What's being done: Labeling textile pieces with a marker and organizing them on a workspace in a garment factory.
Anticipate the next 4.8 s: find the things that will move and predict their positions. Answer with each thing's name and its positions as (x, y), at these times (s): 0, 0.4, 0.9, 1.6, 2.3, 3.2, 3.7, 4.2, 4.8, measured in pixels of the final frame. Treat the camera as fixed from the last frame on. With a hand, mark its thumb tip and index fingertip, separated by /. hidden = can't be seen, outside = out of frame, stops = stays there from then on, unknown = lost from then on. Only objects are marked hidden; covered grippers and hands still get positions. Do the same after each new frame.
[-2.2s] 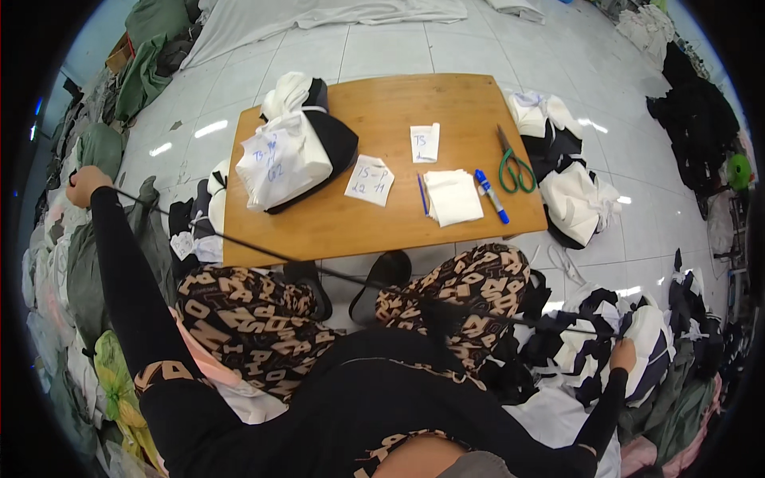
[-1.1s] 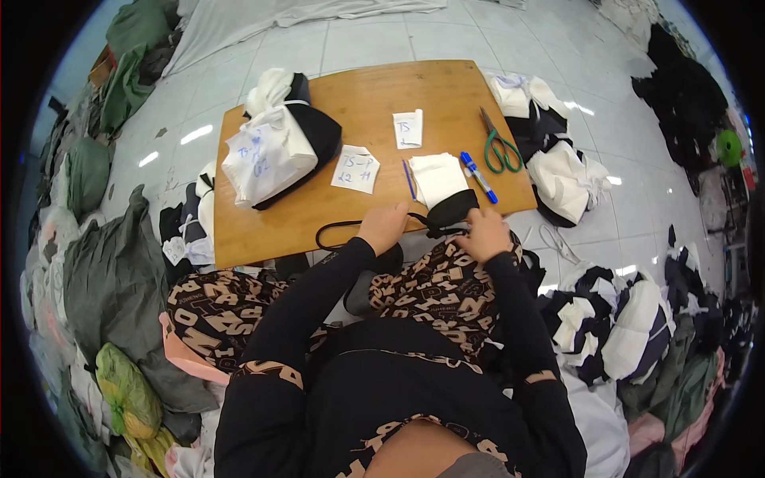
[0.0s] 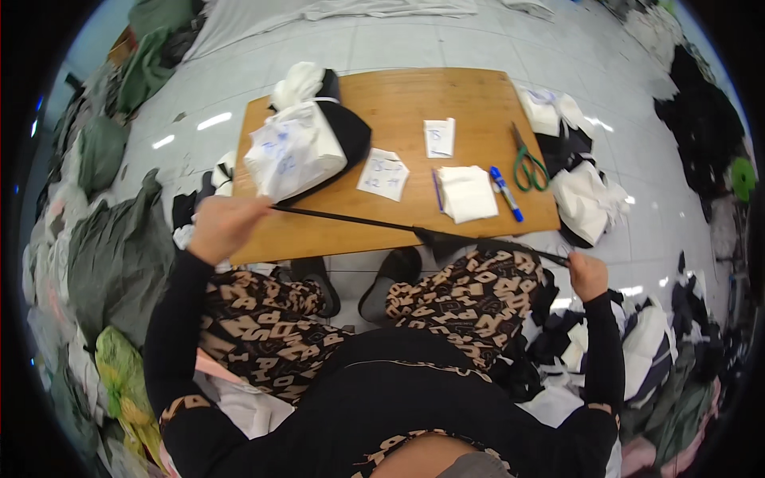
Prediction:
black fabric strip: (371, 222) (135, 177) (306, 179) (585, 208) (433, 220) (430, 208) (439, 204) (422, 184) (430, 208)
black fabric strip: (508, 246) (643, 263) hidden hidden (579, 271) stops
white label marked TS-P 22 11: (382, 174) (382, 174) (382, 174) (382, 174) (424, 196) (430, 215) (345, 211) (386, 257) (434, 245)
left hand: (261, 214)/(268, 207) (141, 185)/(139, 183) (256, 181)/(274, 178) (353, 238)/(351, 234) (427, 185)/(428, 181) (389, 177)/(402, 182) (418, 184)/(431, 204) (403, 192)/(420, 186) (426, 178)/(448, 185)
right hand: (569, 265)/(574, 263) (644, 254)/(644, 251) (587, 235)/(579, 235) (580, 220)/(572, 206) (455, 224)/(453, 217) (443, 225)/(448, 219) (464, 203)/(456, 195) (436, 221)/(427, 214) (486, 222)/(480, 207)

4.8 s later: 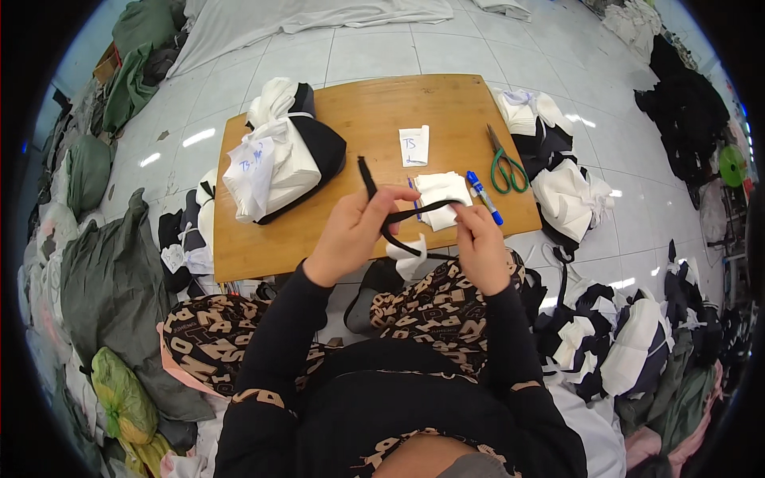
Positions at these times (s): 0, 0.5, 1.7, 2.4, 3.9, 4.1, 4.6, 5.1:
black fabric strip: (400, 217) (397, 243) (373, 223) stops
black fabric strip: (563, 270) (563, 270) (564, 274) (585, 246) (420, 243) (360, 251) (354, 227) (357, 157)
white label marked TS-P 22 11: (408, 255) (393, 286) (338, 217) stops
white label marked TS: (414, 146) (414, 146) (414, 146) (414, 146) (383, 173) (344, 206) (397, 167) (361, 209)
left hand: (389, 190)/(413, 194) (388, 218)/(390, 236) (198, 176)/(200, 162) (496, 278)/(521, 231) (372, 146)/(378, 132) (368, 175)/(377, 157) (382, 197)/(392, 182) (356, 144)/(360, 172)
right hand: (457, 228)/(451, 213) (446, 271)/(448, 276) (542, 280)/(546, 282) (553, 286)/(555, 279) (435, 249)/(423, 232) (410, 270)/(406, 250) (378, 157)/(399, 168) (381, 182)/(388, 175)

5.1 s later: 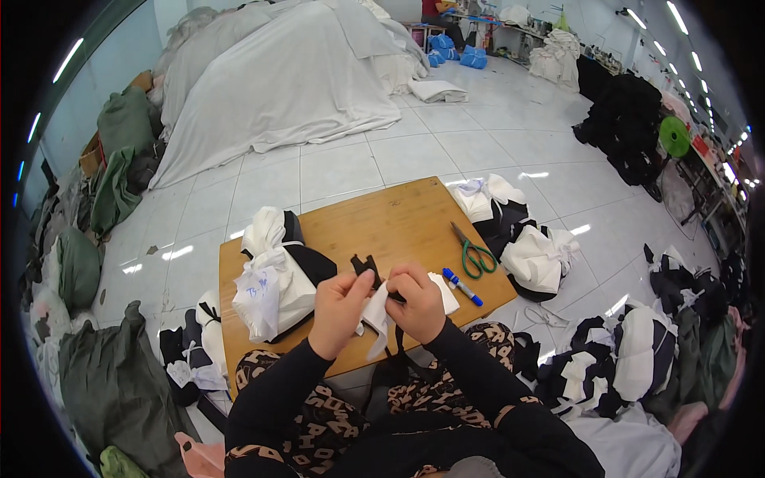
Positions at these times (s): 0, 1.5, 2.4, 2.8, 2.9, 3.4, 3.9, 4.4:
black fabric strip: (385, 287) (362, 288) (405, 353) (445, 327) (436, 329) (402, 333) (426, 308) (387, 242)
white label marked TS: (375, 317) (418, 375) hidden hidden hidden hidden (379, 335) (371, 272)
left hand: (365, 269)/(371, 290) (366, 295)/(397, 299) (438, 359)/(452, 330) (426, 314)/(440, 306) (421, 313)/(434, 328) (378, 300)/(376, 306) (211, 255)/(213, 251) (339, 254)/(330, 242)
right hand: (387, 295)/(393, 290) (399, 328)/(392, 302) (432, 354)/(419, 347) (482, 335)/(476, 327) (469, 340)/(462, 324) (465, 359)/(450, 358) (580, 311)/(569, 326) (456, 211)/(444, 212)

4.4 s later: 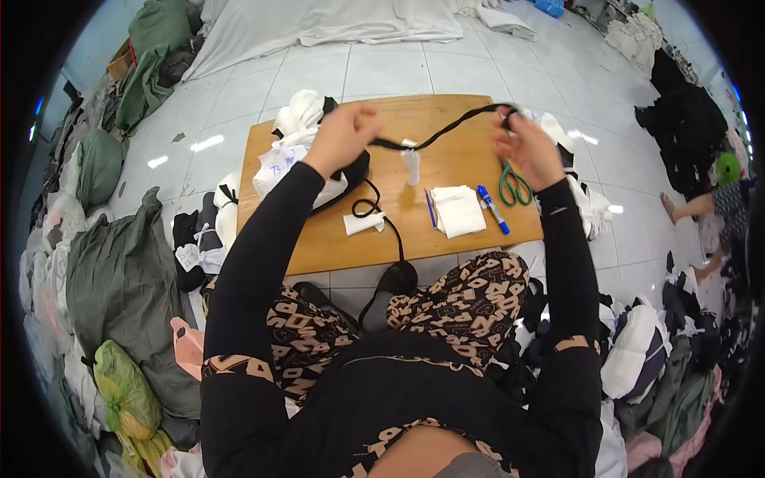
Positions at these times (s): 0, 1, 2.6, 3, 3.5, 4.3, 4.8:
black fabric strip: (436, 134) (371, 169) (354, 214) (357, 180) (405, 179) (354, 162) (354, 162)
white label marked TS: (411, 161) (380, 154) (359, 255) (365, 118) (418, 151) (445, 149) (445, 149)
stack of white and black fabric pieces: (305, 153) (312, 145) (289, 157) (287, 143) (309, 148) (307, 147) (292, 149)
white cloth tie with label: (280, 165) (290, 159) (291, 165) (279, 159) (299, 163) (309, 178) (303, 150)
left hand: (382, 134)/(374, 123) (284, 214)/(287, 188) (297, 215)/(294, 192) (281, 213)/(281, 189) (277, 176)/(266, 163) (303, 163)/(289, 142) (301, 152)/(297, 142)
right hand: (516, 124)/(503, 122) (409, 174)/(405, 165) (396, 247)/(391, 239) (411, 131)/(405, 119) (440, 155)/(441, 151) (311, 120)/(323, 120) (295, 94)/(296, 96)

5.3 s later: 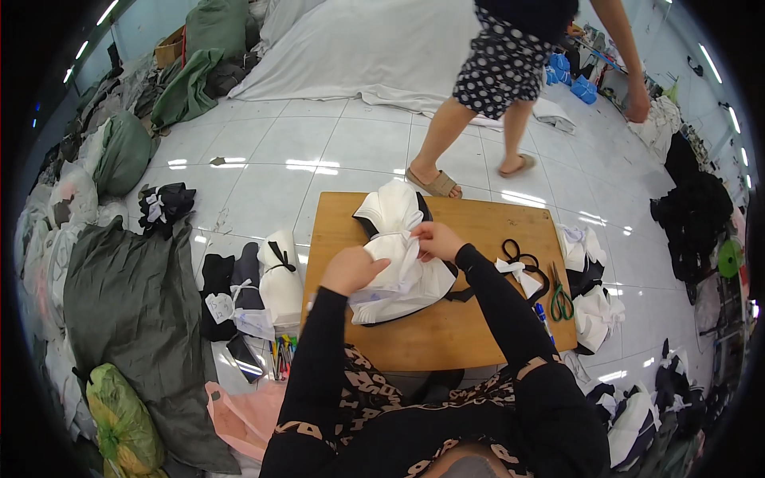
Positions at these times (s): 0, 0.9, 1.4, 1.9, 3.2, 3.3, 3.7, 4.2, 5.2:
white cloth tie with label: (404, 253) (409, 257) (410, 255) (486, 242) (494, 239) stops
left hand: (390, 269)/(372, 261) (421, 271)/(405, 231) (410, 259)/(397, 245) (290, 236)/(299, 245) (389, 260)/(389, 245) (397, 265)/(394, 245) (398, 271)/(393, 248) (414, 278)/(405, 242) (395, 241)/(380, 223)
right hand: (418, 244)/(412, 240) (414, 224)/(407, 235) (420, 251)/(420, 239) (529, 238)/(522, 241) (428, 249)/(440, 248) (464, 239)/(481, 240) (416, 249)/(426, 236) (453, 253)/(468, 247) (518, 319)/(519, 317)

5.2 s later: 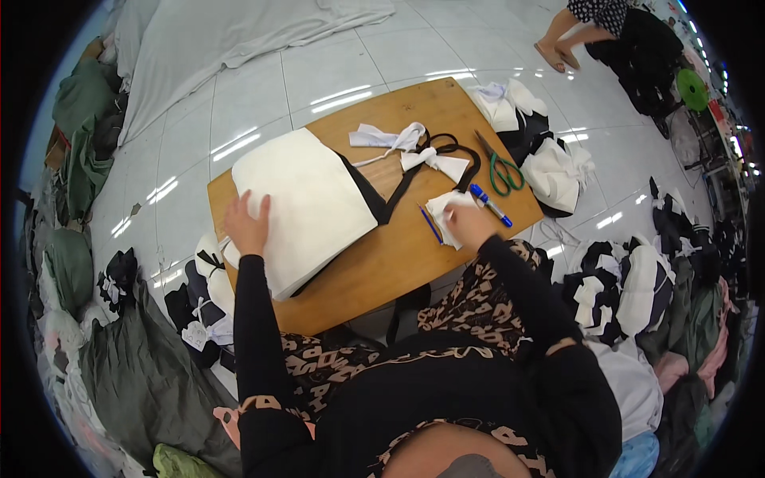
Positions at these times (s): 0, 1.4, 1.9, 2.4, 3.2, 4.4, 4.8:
stack of white and black fabric pieces: (301, 209) (301, 209) (301, 209) (301, 209) (305, 206) (235, 258) (242, 251)
thin blue pen: (432, 225) (354, 251) (356, 258) (374, 251) hidden (406, 236) (406, 236)
left hand: (267, 204)/(248, 194) (320, 269)/(328, 229) (323, 272)/(330, 229) (322, 271)/(329, 226) (250, 264)/(264, 256) (218, 262)/(243, 260) (222, 261)/(245, 260)
right hand: (443, 215)/(445, 212) (338, 257)/(342, 254) (341, 261)/(346, 256) (356, 252)/(356, 247) (301, 298)/(282, 252) (259, 256)/(274, 239) (261, 252)/(274, 241)

